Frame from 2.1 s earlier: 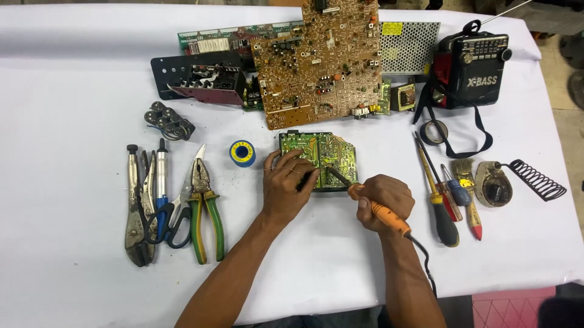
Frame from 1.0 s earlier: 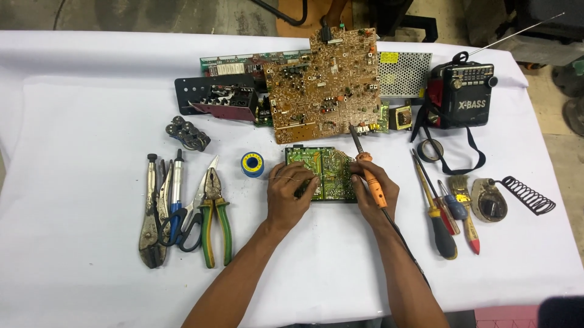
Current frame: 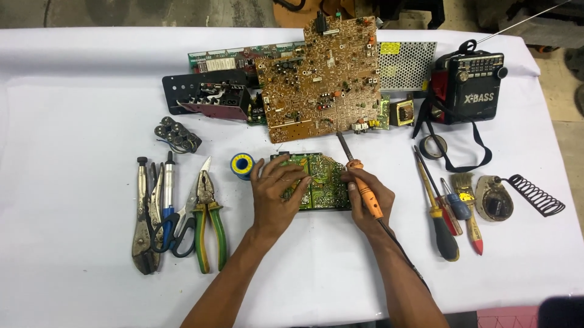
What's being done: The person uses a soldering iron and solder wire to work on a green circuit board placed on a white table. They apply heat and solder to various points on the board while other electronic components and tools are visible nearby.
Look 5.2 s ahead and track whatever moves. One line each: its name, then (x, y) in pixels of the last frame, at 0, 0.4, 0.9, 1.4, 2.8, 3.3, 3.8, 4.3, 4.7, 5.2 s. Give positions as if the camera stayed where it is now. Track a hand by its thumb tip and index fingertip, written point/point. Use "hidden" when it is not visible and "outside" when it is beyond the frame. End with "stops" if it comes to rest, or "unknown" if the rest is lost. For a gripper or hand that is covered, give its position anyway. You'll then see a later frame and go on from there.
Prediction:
orange soldering iron: (362, 183) (346, 188) (376, 190) (346, 189) (386, 194) (380, 197) (373, 198) stops
small green circuit board: (310, 182) (293, 184) (292, 184) (294, 182) stops
thin strand of solder wire: (292, 179) (284, 184) (282, 187) (284, 183) stops
right hand: (351, 182)/(347, 171) (337, 189)/(331, 177) (372, 191)/(374, 177) (322, 210)/(332, 180) (386, 195)/(375, 184) (374, 194)/(367, 187) (368, 195)/(361, 187) stops

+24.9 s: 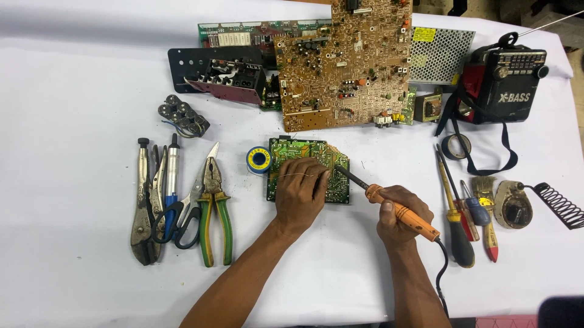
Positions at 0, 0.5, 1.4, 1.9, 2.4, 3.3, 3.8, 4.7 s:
orange soldering iron: (389, 205) (410, 203) (407, 203) (405, 203) (403, 202) (403, 203) (402, 204) (398, 206)
right hand: (387, 197)/(382, 191) (408, 198)/(398, 192) (406, 196)/(396, 191) (403, 196)/(394, 191) (403, 194)/(393, 190) (402, 196)/(392, 192) (401, 196)/(392, 193) (395, 199)/(387, 196)

